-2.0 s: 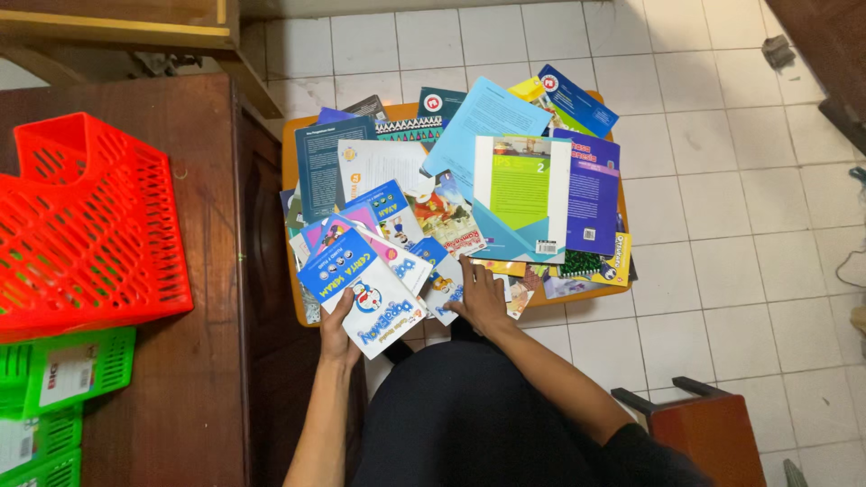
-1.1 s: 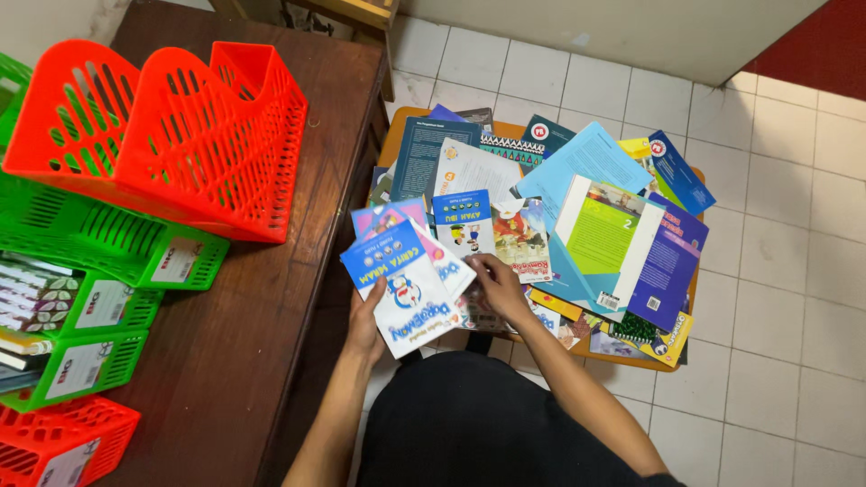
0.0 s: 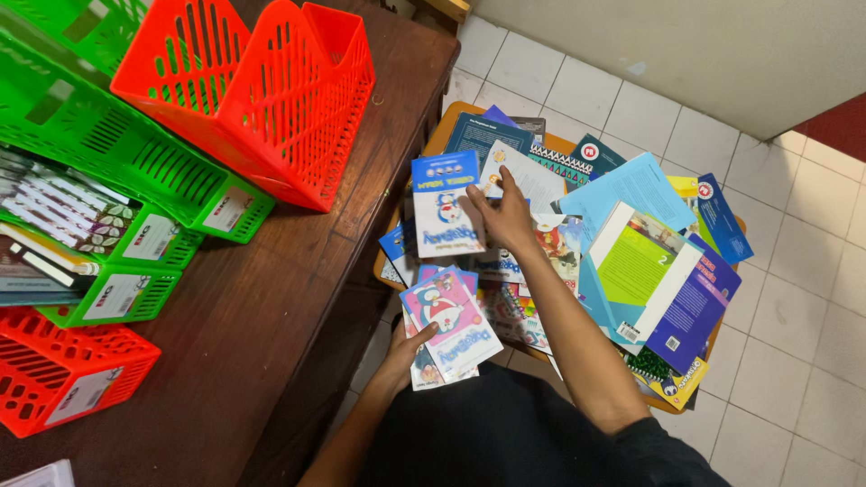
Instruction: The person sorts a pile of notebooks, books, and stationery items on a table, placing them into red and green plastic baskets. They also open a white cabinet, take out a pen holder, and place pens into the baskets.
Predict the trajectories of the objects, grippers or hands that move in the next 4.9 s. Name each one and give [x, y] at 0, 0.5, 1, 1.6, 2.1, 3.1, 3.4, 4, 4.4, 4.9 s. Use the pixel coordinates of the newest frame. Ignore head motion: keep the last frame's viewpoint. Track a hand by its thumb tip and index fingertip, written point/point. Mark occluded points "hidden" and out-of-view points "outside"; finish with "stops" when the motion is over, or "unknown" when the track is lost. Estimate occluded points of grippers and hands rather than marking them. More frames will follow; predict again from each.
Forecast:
blue and white Doraemon Cerita Seram comic: [448, 204] [404, 221] stops
pink Doraemon comic: [451, 322] [463, 297] [497, 214] [438, 207] stops
purple Doraemon comic: [451, 276] [479, 249] [495, 291] [512, 261] [478, 274] [524, 274] [554, 224] [542, 210] stops
Haikyu manga volume: [424, 368] [440, 350] [458, 327] [488, 314] [530, 263] [455, 164] stops
left hand: [436, 324]/[434, 311] [451, 302]/[447, 285] [460, 309]/[453, 292] [489, 300]/[491, 280] [469, 277]/[461, 262] [506, 280]/[509, 265] [489, 273]/[503, 275] [495, 303]/[502, 295] [493, 315]/[496, 302] [466, 335]/[467, 320]
right hand: [471, 190]/[506, 167] [471, 313]/[499, 270] [524, 220]/[524, 210] [523, 295]/[559, 270] [555, 266]/[561, 259] [548, 289]/[550, 274] [596, 242]/[610, 230] [550, 323]/[543, 309] [537, 319]/[528, 305] [511, 333]/[501, 322]

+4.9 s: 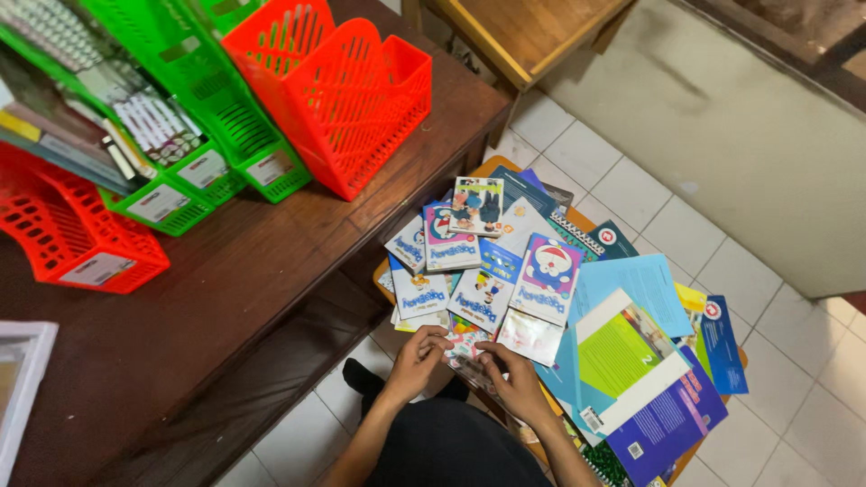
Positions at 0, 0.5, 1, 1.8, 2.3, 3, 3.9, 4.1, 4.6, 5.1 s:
maroon batik notebook: hidden hidden hidden hidden hidden hidden [174, 159] [259, 263] [376, 361] [454, 358]
left hand: [442, 346]/[447, 334] [324, 336]/[332, 324] [223, 328]/[228, 312] [152, 217]/[134, 194] [183, 205]/[149, 180] [202, 206]/[151, 177] [111, 212]/[194, 172] [193, 280]/[268, 247] [347, 361]/[373, 319] [428, 352]/[455, 356]
right hand: [483, 356]/[477, 346] [357, 345]/[354, 333] [228, 280]/[229, 263] [132, 153]/[150, 95] [145, 157]/[143, 94] [138, 161]/[148, 93] [149, 93]/[166, 28] [302, 213]/[310, 178] [426, 318]/[427, 300] [471, 340]/[507, 317]

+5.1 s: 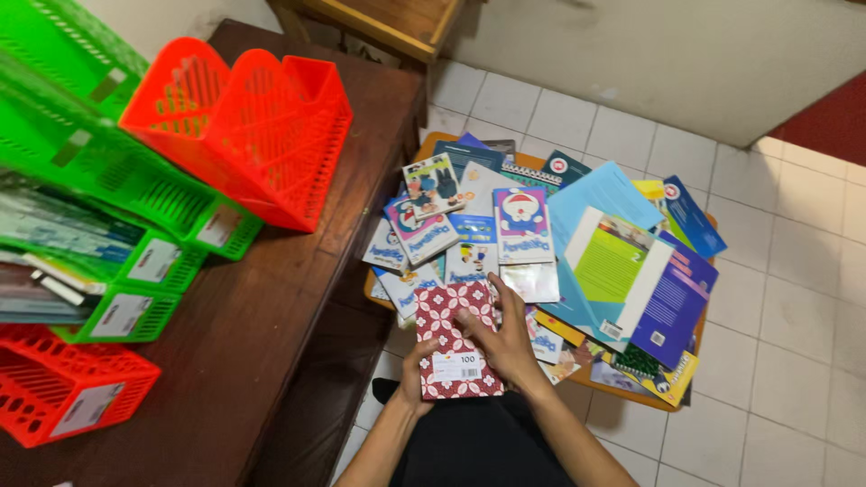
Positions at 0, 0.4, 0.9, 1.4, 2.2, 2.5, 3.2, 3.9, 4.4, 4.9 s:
maroon batik notebook: [459, 340] [528, 311] [615, 243] [588, 219] stops
brown batik notebook: hidden [489, 317] [505, 302] [535, 291] [641, 232] [576, 203] [544, 204] [538, 214] stops
purple batik notebook: hidden hidden hidden hidden [495, 279] [492, 287] [491, 270] [481, 185] stops
brown batik notebook: hidden hidden hidden hidden hidden hidden [457, 302] [463, 307] [476, 293] [591, 274]
green batik notebook: hidden hidden hidden hidden hidden hidden hidden hidden [451, 310] [503, 271]
left hand: [434, 343]/[462, 334] [495, 314]/[494, 289] [491, 308]/[486, 292] [517, 295]/[506, 271] [496, 273]/[497, 264] [493, 281]/[492, 265] [466, 277]/[460, 260] [459, 298]/[447, 277] [457, 285]/[447, 268] [488, 282]/[481, 261]
right hand: [467, 315]/[491, 278] [543, 310]/[547, 291] [631, 249]/[628, 238] [556, 298]/[565, 268] [641, 247]/[649, 236] [591, 216]/[612, 203] [503, 270]/[523, 249] [518, 206]/[538, 195] [494, 298]/[505, 275] [614, 282]/[618, 271]

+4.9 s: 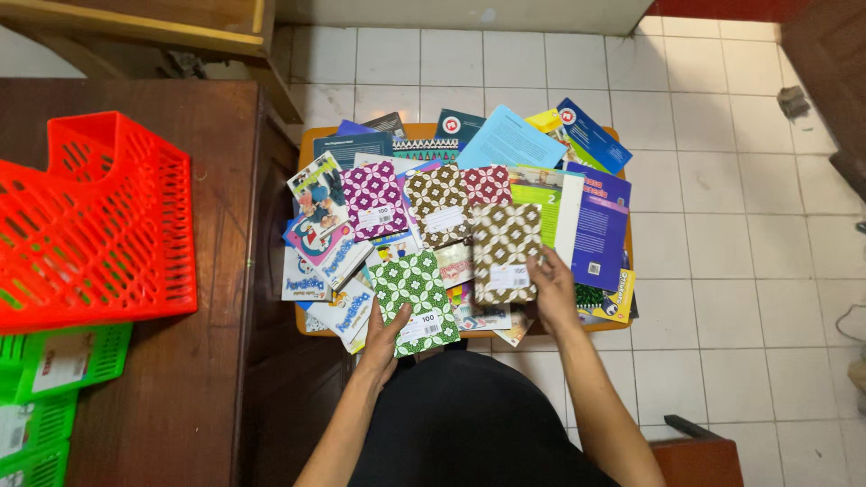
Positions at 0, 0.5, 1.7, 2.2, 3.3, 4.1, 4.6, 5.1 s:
brown batik notebook: [506, 253] [535, 238] stops
green batik notebook: [414, 303] [440, 297] [383, 251] [365, 235] stops
small dark green pocket book: hidden hidden [340, 342] [385, 296] [403, 203] stops
left hand: [408, 306]/[396, 283] [421, 305]/[420, 275] [326, 348]/[322, 339] [357, 309]/[358, 295] [392, 346]/[395, 332] [272, 479]/[270, 462] outside outside
right hand: [528, 259]/[529, 242] [528, 271]/[535, 255] [401, 272]/[403, 242] [410, 302]/[402, 290] [438, 324]/[429, 316] [294, 452]/[285, 445] outside outside

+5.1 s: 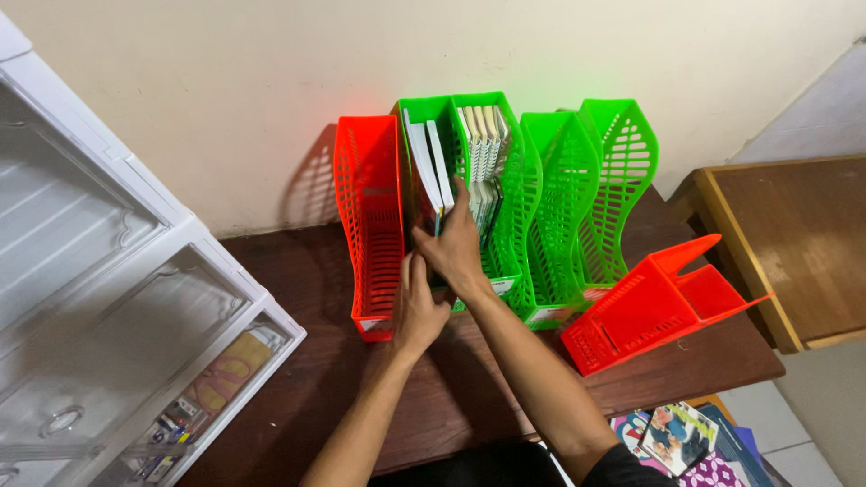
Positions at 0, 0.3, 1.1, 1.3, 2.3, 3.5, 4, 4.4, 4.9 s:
teal Bahasa Inggris textbook: [441, 183] [445, 179] [637, 203] [594, 360] outside outside outside stops
white and yellow textbook: [426, 183] [431, 177] hidden hidden outside outside outside outside outside
red plastic-wrapped book: [415, 187] [419, 181] hidden hidden hidden outside outside outside outside
left hand: [452, 291]/[420, 246] [449, 286]/[417, 235] [404, 337]/[431, 299] [416, 347]/[453, 335] outside outside outside outside outside
right hand: [420, 225]/[457, 180] [422, 218]/[457, 184] [690, 277]/[715, 264] [701, 407]/[682, 372] outside outside outside outside outside

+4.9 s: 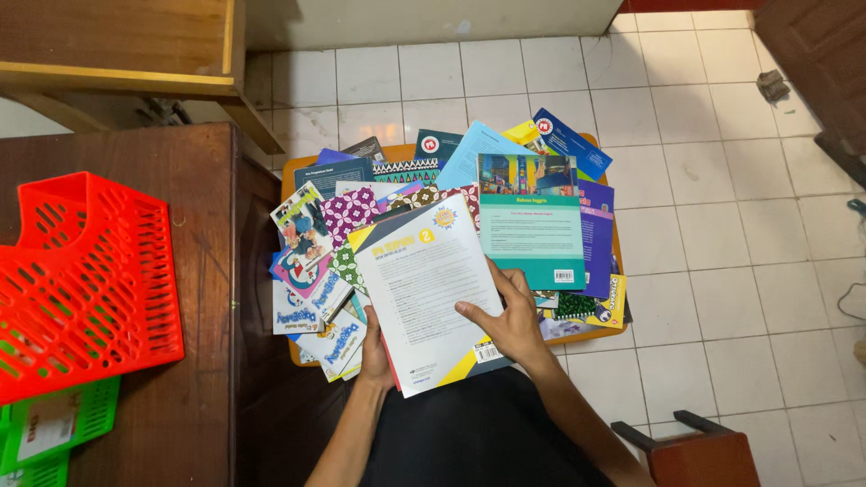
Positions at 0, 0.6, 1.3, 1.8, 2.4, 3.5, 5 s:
white and yellow textbook: [432, 294] [416, 307] [499, 218] [462, 218] [467, 215] [470, 225] [440, 261]
red plastic-wrapped book: [391, 363] [361, 344] [331, 326] [342, 323] [328, 256] [319, 267] [265, 310]
left hand: [367, 307]/[416, 291] [368, 311]/[412, 296] [300, 356]/[294, 329] [307, 349]/[311, 323] [281, 273]/[297, 263] [344, 325]/[340, 309] [330, 460]/[316, 451]
right hand: [460, 308]/[480, 260] [454, 313]/[468, 276] [534, 227]/[554, 199] [481, 251]/[497, 218] [483, 255]/[495, 225] [479, 287]/[467, 257] [369, 403]/[354, 393]

